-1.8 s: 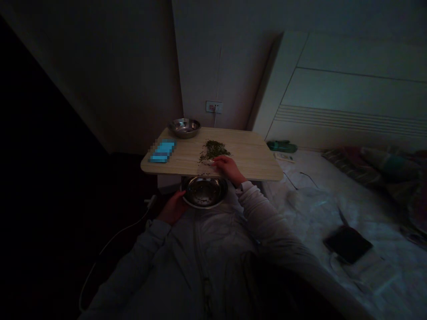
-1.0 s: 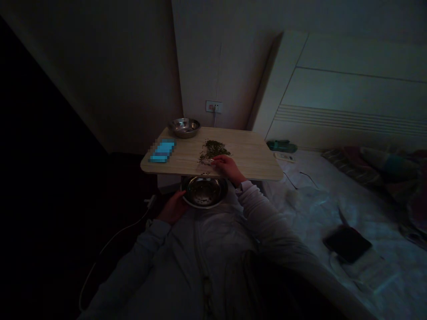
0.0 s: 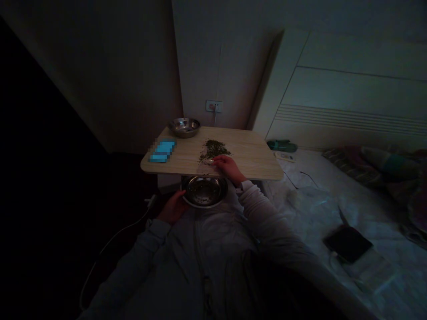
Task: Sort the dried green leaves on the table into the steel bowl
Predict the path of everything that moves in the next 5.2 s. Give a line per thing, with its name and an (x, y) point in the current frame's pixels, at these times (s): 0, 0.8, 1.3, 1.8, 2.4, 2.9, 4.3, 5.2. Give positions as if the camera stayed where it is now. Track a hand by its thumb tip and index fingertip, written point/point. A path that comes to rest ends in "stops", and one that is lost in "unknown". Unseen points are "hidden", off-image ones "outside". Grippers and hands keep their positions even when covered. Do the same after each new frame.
clear plastic scraper: (207, 164) (208, 163) (216, 156) (207, 163) (210, 160) (222, 157) (217, 154) (214, 160)
right hand: (211, 163)/(211, 162) (212, 163)/(211, 162) (220, 154)/(220, 153) (208, 164)/(211, 161) (214, 161)/(214, 158) (225, 157)/(226, 154) (222, 157)/(219, 155) (216, 166)/(212, 162)

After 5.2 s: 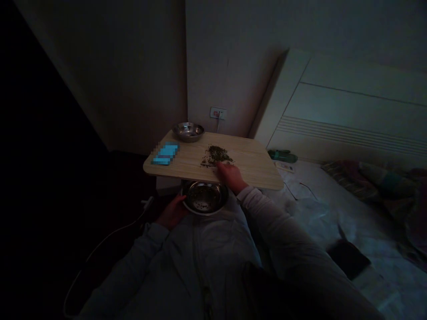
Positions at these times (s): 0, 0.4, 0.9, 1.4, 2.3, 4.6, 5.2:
clear plastic scraper: (216, 166) (215, 168) (226, 163) (238, 171) (219, 174) (213, 170) (211, 173)
right hand: (217, 172)/(213, 168) (219, 172)/(214, 169) (231, 168)/(229, 165) (244, 173)/(244, 171) (224, 178)/(222, 175) (218, 171)/(216, 169) (218, 175)/(215, 173)

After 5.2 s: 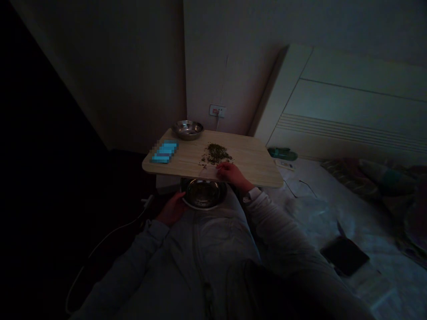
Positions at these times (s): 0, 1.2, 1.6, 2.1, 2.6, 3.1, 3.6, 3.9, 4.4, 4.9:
right hand: (218, 173)/(215, 171) (216, 162)/(213, 160) (214, 163)/(212, 162) (214, 164)/(212, 163) (215, 166)/(211, 164) (214, 169)/(211, 167) (217, 167)/(214, 166) (219, 169)/(216, 167) (216, 170)/(212, 168) (221, 166)/(217, 164)

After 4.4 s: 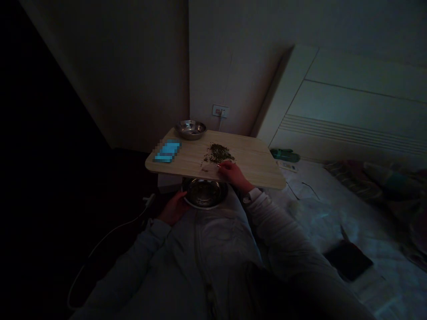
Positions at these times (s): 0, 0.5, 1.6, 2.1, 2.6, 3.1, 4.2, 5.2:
clear plastic scraper: (211, 168) (215, 164) (205, 162) (204, 164) (202, 166) (200, 167) (198, 170) (197, 170)
right hand: (218, 171)/(215, 168) (223, 167)/(219, 164) (211, 162)/(209, 160) (210, 163)/(207, 161) (210, 166)/(206, 163) (209, 166)/(204, 165) (206, 168)/(203, 165) (205, 168)/(201, 167)

